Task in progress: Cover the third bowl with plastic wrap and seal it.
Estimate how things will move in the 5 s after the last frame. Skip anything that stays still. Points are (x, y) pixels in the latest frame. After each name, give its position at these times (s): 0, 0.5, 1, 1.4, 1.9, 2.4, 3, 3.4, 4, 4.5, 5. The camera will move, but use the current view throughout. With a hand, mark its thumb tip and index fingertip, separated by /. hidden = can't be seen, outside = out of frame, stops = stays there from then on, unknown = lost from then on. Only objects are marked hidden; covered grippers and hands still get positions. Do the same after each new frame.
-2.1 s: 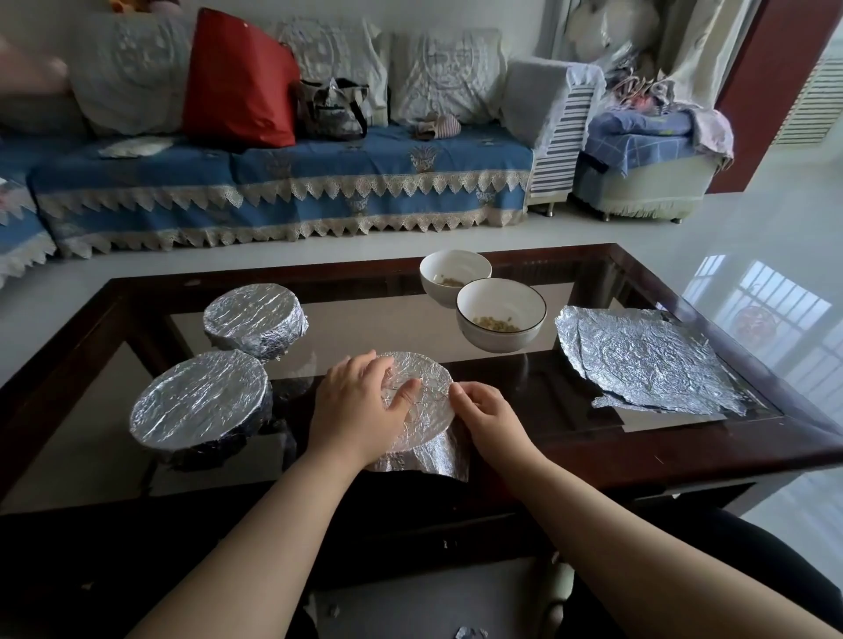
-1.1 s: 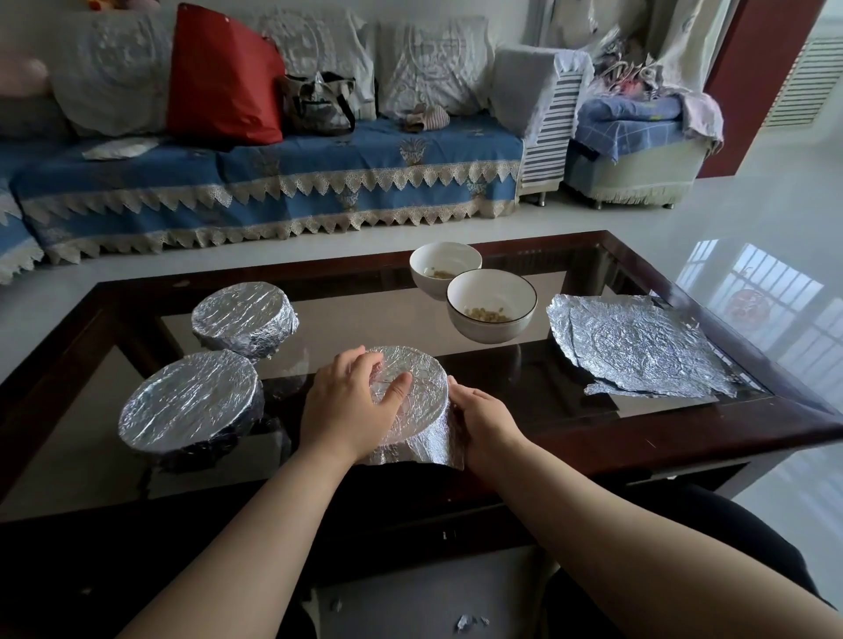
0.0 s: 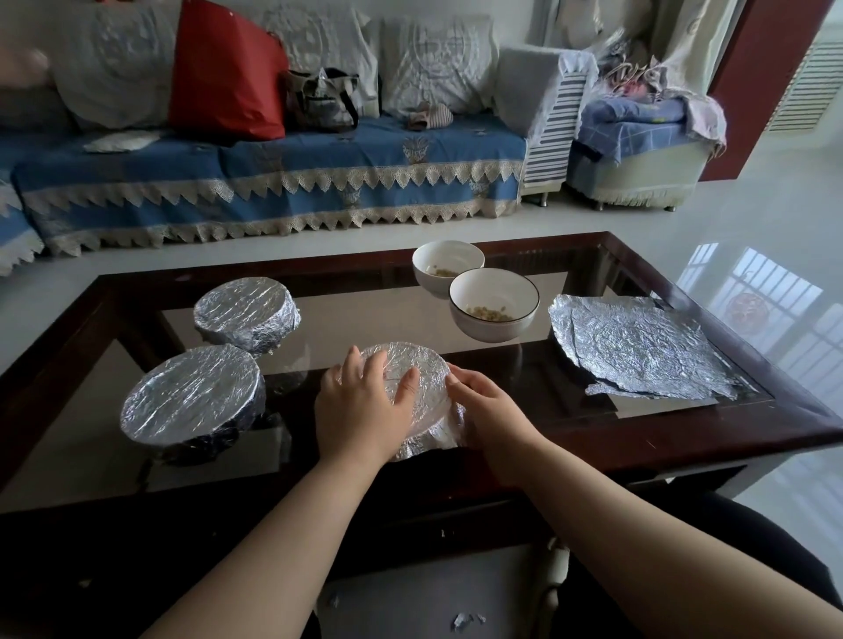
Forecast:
left hand: (414, 370)/(381, 358) (412, 373)/(383, 355) (417, 374)/(391, 358) (416, 375)/(391, 354) (430, 380)/(402, 342) (456, 415)/(443, 352) (457, 418)/(441, 352) (457, 417)/(441, 355) (458, 411)/(436, 352) stops
right hand: (444, 376)/(434, 371) (449, 382)/(432, 381) (449, 379)/(435, 395) (450, 385)/(453, 381) (455, 378)/(448, 373) (454, 372)/(431, 372) (456, 375)/(452, 385) (444, 381)/(443, 386) (456, 378)/(447, 387) (451, 387)/(436, 376) (452, 391)/(434, 382)

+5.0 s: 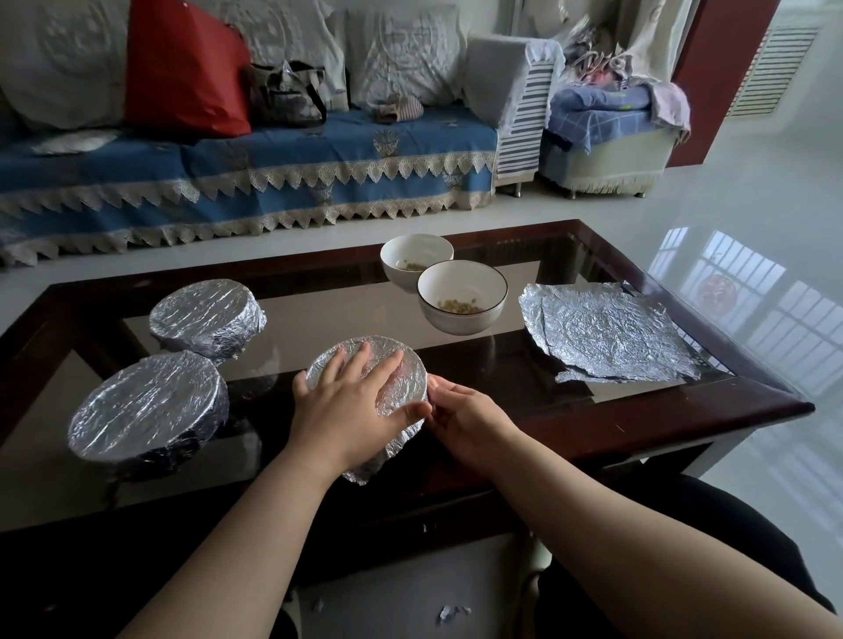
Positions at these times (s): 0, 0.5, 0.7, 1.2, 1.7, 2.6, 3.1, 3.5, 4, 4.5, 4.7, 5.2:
left hand: (425, 404)/(399, 342) (426, 404)/(400, 343) (426, 402)/(399, 343) (428, 400)/(394, 340) (430, 400)/(395, 340) (406, 375)/(385, 326) (423, 409)/(409, 349) (422, 407)/(406, 347) (422, 406)/(406, 346) (422, 406)/(404, 346) (424, 407)/(406, 345) (421, 376)/(387, 339)
right hand: (421, 387)/(402, 378) (425, 374)/(418, 389) (423, 372)/(426, 390) (408, 397)/(406, 387) (425, 412)/(404, 403) (423, 360)/(424, 364) (426, 372)/(409, 384) (420, 371)/(403, 374) (424, 376)/(403, 374) (426, 374)/(410, 384) (418, 382)/(405, 393) (439, 353)/(426, 369)

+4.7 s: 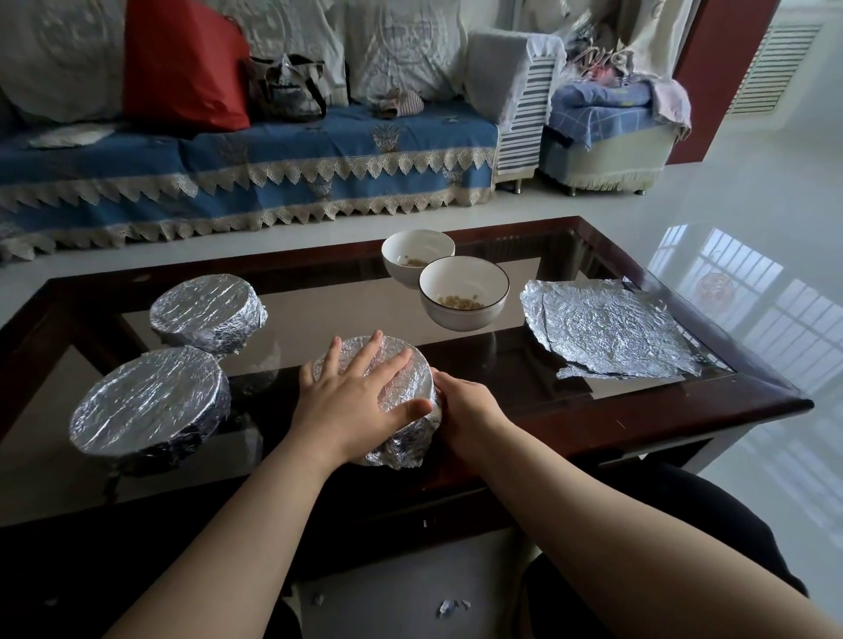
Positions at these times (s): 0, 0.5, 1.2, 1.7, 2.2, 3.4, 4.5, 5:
left hand: (427, 402)/(408, 341) (424, 372)/(390, 335) (421, 388)/(411, 338) (423, 390)/(412, 337) (421, 384)/(409, 337) (401, 365)/(398, 335) (428, 398)/(413, 343) (428, 394)/(409, 341)
right hand: (421, 378)/(408, 389) (441, 349)/(428, 365) (422, 369)/(409, 375) (425, 364)/(412, 376) (417, 380)/(409, 381) (428, 371)/(429, 391) (437, 347)/(422, 397) (418, 379)/(408, 374)

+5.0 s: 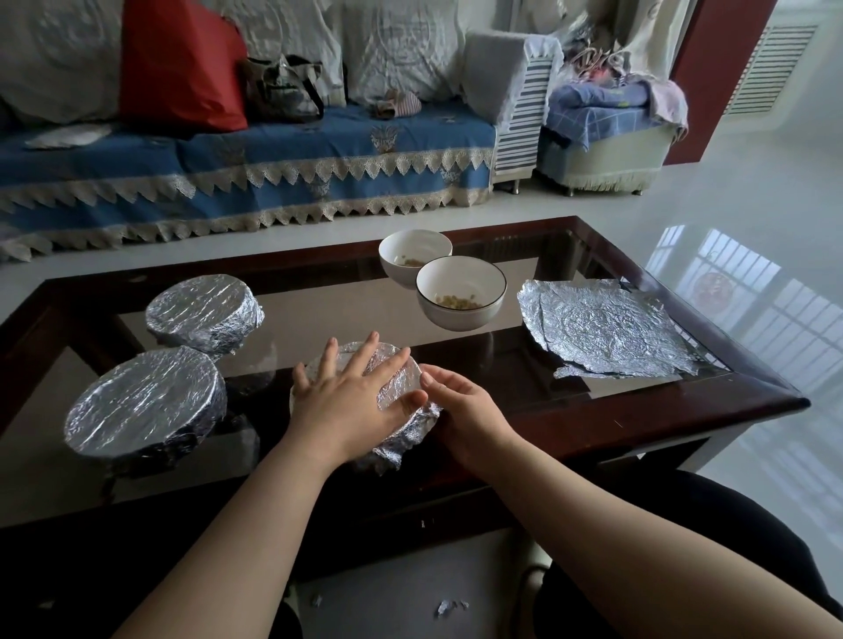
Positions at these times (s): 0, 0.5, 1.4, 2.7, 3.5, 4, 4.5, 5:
left hand: (424, 393)/(406, 341) (423, 389)/(404, 340) (421, 387)/(403, 340) (420, 383)/(400, 339) (414, 375)/(400, 336) (412, 375)/(395, 333) (408, 381)/(378, 336) (421, 396)/(406, 344)
right hand: (415, 378)/(405, 373) (418, 376)/(399, 382) (419, 383)/(411, 386) (409, 378)/(407, 391) (412, 376)/(409, 412) (410, 374)/(406, 407) (414, 359)/(415, 386) (414, 365)/(406, 372)

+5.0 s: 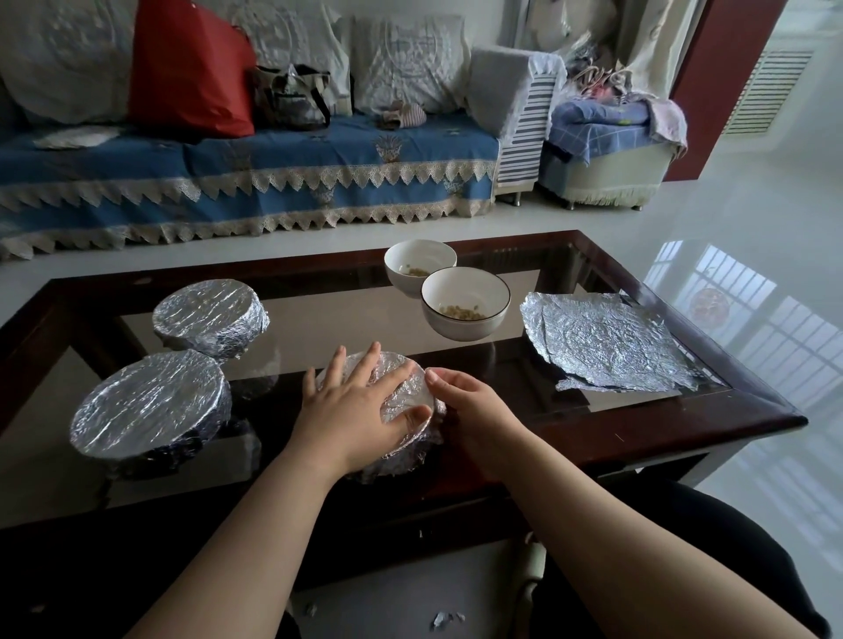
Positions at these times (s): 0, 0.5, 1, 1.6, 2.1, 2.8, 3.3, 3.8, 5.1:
left hand: (427, 405)/(412, 353) (426, 404)/(411, 352) (426, 405)/(411, 354) (426, 403)/(408, 353) (425, 400)/(407, 352) (429, 403)/(421, 355) (428, 400)/(418, 354) (406, 387)/(418, 352) (414, 441)/(371, 354)
right hand: (419, 374)/(411, 381) (429, 380)/(415, 393) (429, 378)/(417, 399) (415, 393)/(416, 398) (444, 384)/(447, 385) (427, 384)/(416, 392) (431, 385)/(420, 399) (421, 391)/(417, 394) (432, 378)/(428, 388)

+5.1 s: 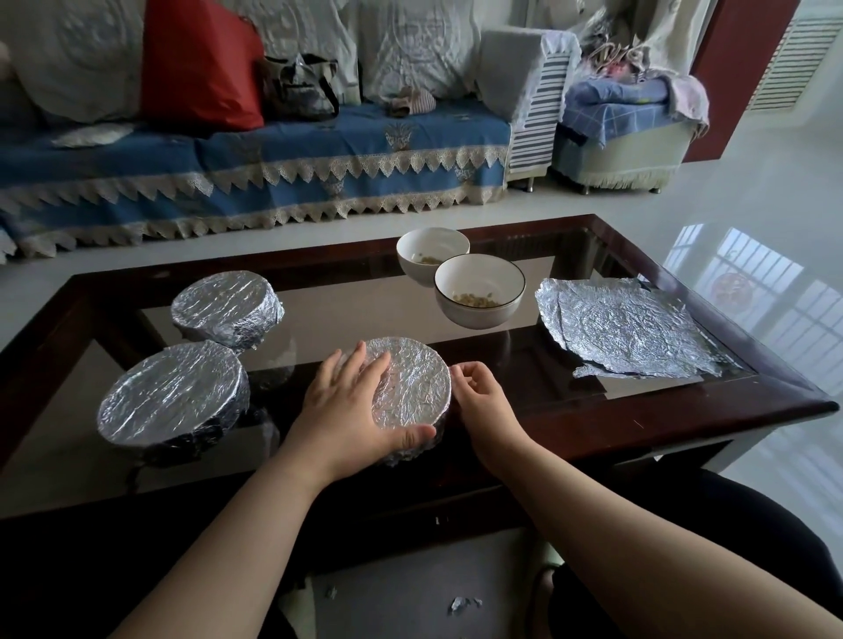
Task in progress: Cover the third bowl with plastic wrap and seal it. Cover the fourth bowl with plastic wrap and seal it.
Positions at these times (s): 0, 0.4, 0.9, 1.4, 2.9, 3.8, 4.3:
foil-covered bowl: (391, 395) (392, 394) (392, 395) (389, 393) (393, 393) (385, 368) (339, 312)
left hand: (431, 429)/(386, 343) (430, 431)/(387, 342) (431, 428)/(387, 338) (432, 424)/(386, 337) (326, 356)/(349, 383) (313, 354)/(354, 377) (280, 335)/(307, 355)
right hand: (447, 366)/(443, 376) (441, 367)/(435, 384) (438, 374)/(434, 379) (459, 363)/(456, 371) (433, 357)/(430, 375) (432, 366)/(429, 377) (378, 316)/(385, 326)

